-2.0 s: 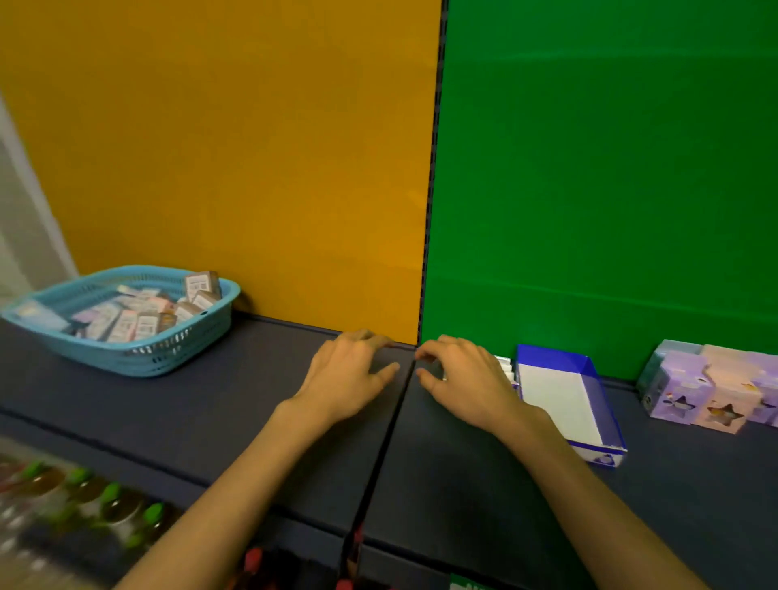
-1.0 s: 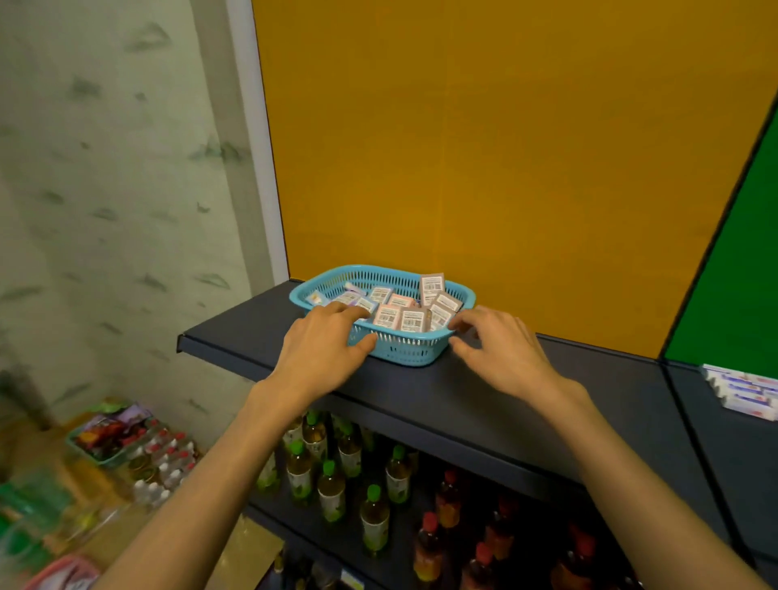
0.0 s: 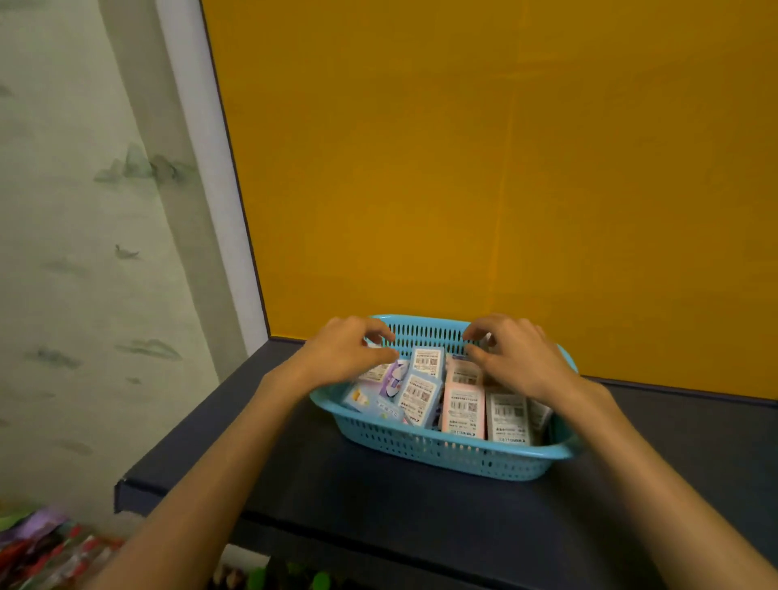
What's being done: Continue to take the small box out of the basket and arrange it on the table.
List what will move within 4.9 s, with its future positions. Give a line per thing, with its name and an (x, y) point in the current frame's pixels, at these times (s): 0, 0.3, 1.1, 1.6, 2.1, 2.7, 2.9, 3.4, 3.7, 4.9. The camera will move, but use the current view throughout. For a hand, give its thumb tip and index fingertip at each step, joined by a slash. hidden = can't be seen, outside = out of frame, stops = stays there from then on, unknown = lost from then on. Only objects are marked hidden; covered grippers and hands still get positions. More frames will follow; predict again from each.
light blue small box: (417, 399) (419, 399) (393, 322) (368, 309) (359, 313) (367, 321) (405, 336) outside outside outside
pink small box: (463, 411) (463, 411) (461, 409) (426, 356) (433, 329) (445, 330) (491, 350) outside hidden outside
left hand: (399, 353)/(396, 340) (420, 389)/(431, 368) (395, 322)/(388, 308) (367, 296)/(375, 300) (365, 313)/(365, 298) (381, 326)/(385, 305) (419, 336)/(425, 317) outside outside outside
right hand: (466, 345)/(464, 336) (472, 354)/(471, 348) (445, 409)/(463, 388) (436, 368)/(434, 341) (448, 334)/(464, 327) (444, 339)/(458, 333) (494, 362)/(501, 350) outside outside outside

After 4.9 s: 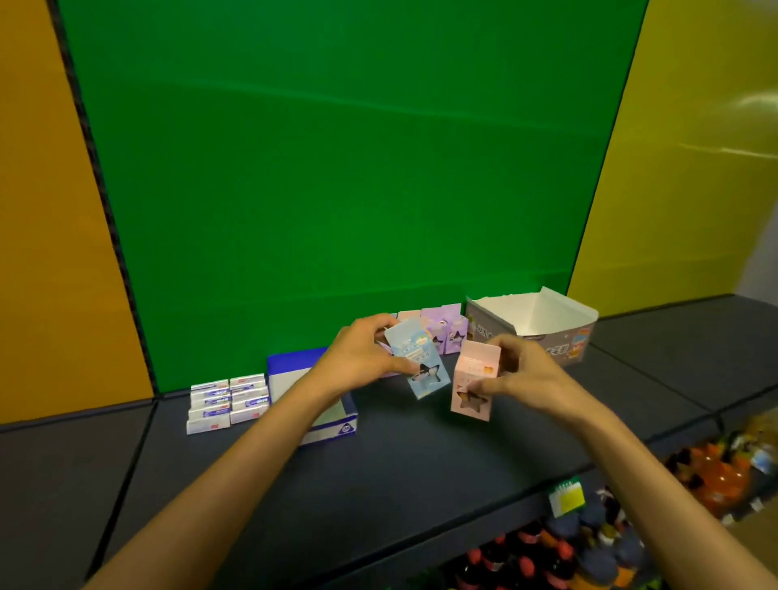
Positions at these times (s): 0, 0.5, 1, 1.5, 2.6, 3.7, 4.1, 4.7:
light blue small box: (417, 359) (436, 319) (435, 314) (427, 343) (438, 339) stops
pink small box: (475, 381) (475, 331) (463, 336) (458, 338) (464, 335) stops
left hand: (418, 371)/(409, 338) (448, 326)/(437, 306) (449, 314)/(438, 294) (438, 334)/(427, 309) (228, 409)/(200, 372) outside outside outside
right hand: (472, 393)/(477, 360) (483, 330)/(478, 303) (475, 331)/(467, 307) (473, 333)/(465, 310) (259, 396)/(240, 365) outside outside outside

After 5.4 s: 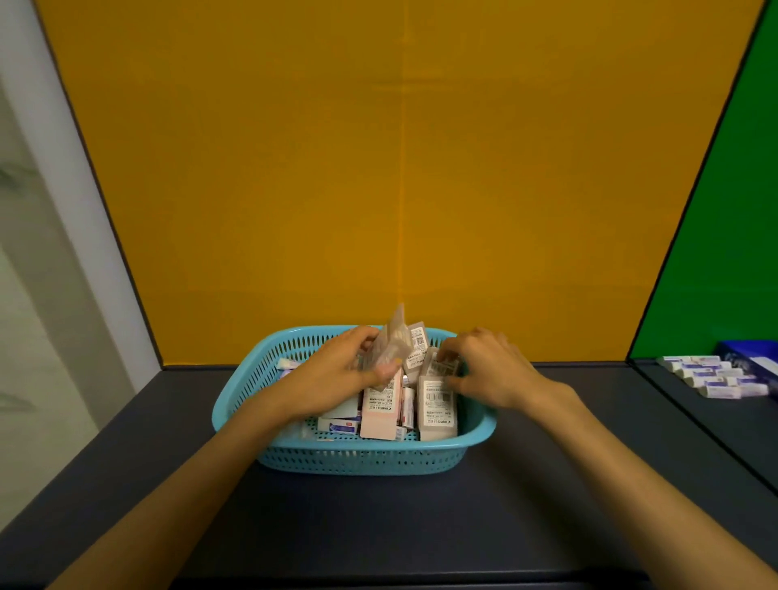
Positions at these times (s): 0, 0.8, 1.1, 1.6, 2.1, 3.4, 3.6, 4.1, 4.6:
gray-brown small box: (389, 344) (332, 332) (323, 339) (317, 340) (465, 388) outside outside outside outside
gray-brown small box: (438, 408) (418, 403) (390, 356) (389, 356) (528, 408) outside outside outside outside
left hand: (400, 366)/(393, 340) (337, 330)/(346, 329) (328, 334)/(342, 333) (326, 343)/(335, 334) (480, 400)/(480, 369) outside outside outside outside
right hand: (440, 372)/(436, 352) (420, 406)/(420, 370) (408, 363)/(403, 343) (398, 360)/(404, 340) (533, 414)/(548, 396) outside outside outside outside

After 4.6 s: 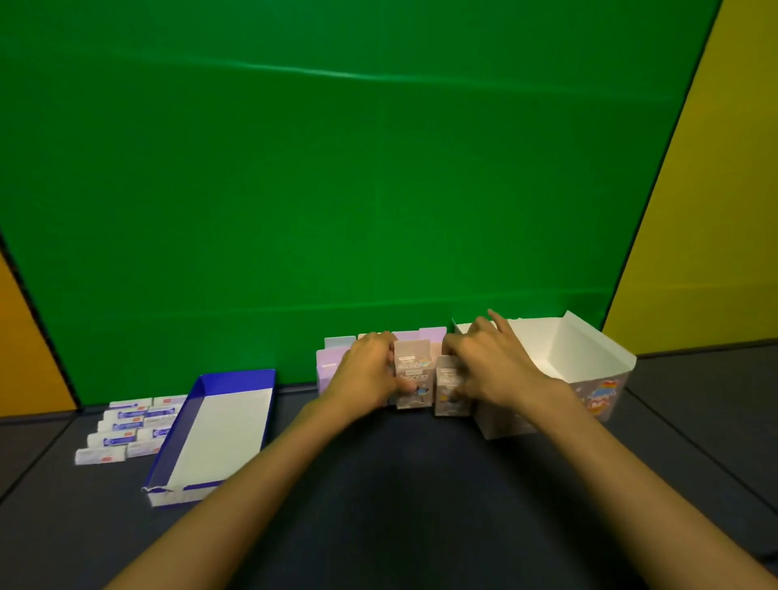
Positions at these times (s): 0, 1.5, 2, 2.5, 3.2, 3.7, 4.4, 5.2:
left hand: (418, 392)/(399, 362) (19, 499)/(7, 433) outside outside outside outside outside outside
right hand: (450, 394)/(449, 352) (85, 465)/(84, 424) outside outside outside outside outside outside

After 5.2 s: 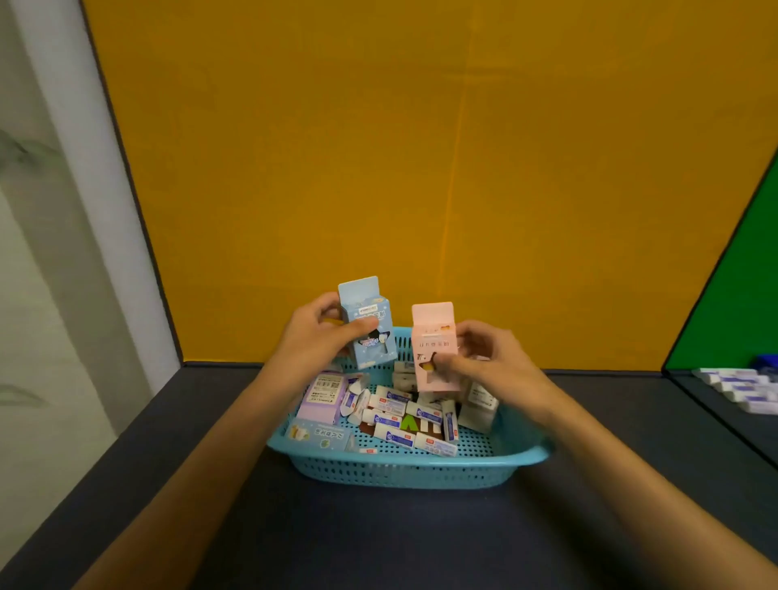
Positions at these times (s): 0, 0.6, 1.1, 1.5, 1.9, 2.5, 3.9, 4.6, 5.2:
light blue small box: (368, 324) (557, 378) outside outside outside outside outside stops
pink small box: (435, 348) (649, 406) outside outside outside outside outside stops
left hand: (374, 319)/(366, 301) (571, 373)/(558, 342) outside outside outside outside outside outside outside
right hand: (438, 360)/(438, 342) (655, 418)/(655, 383) outside outside outside outside outside outside outside

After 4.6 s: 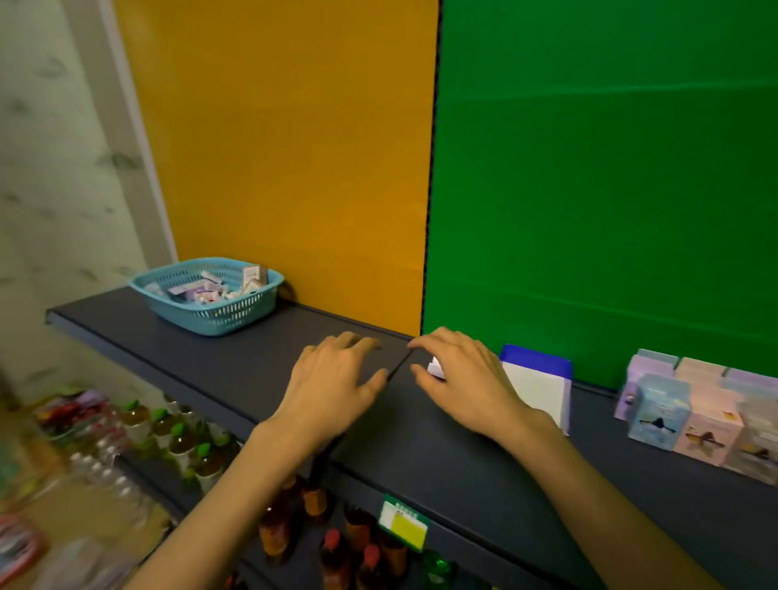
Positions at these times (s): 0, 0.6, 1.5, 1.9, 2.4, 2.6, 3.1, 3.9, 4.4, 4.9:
small white and blue eraser: (227, 288) (227, 288) (227, 288) (233, 289) (242, 290) (245, 290) (214, 268) (242, 309) (315, 414) (392, 399)
small white and blue eraser: hidden hidden (201, 316) (201, 316) (201, 316) (201, 316) (199, 305) (224, 326) (311, 456) (406, 431)
left hand: (389, 367)/(382, 339) (169, 329)/(174, 302) (180, 272)/(188, 265) (207, 282)/(216, 277) (213, 288)/(219, 280) (214, 278)/(208, 275) (172, 259)/(176, 251) (193, 305)/(203, 292) (257, 419)/(269, 400) (357, 401)/(370, 390)
right hand: (412, 359)/(407, 338) (219, 326)/(225, 313) (213, 268)/(216, 263) (212, 273)/(217, 270) (197, 300)/(201, 300) (191, 306)/(203, 306) (190, 305)/(195, 300) (207, 328)/(215, 320) (287, 460)/(292, 441) (389, 439)/(391, 419)

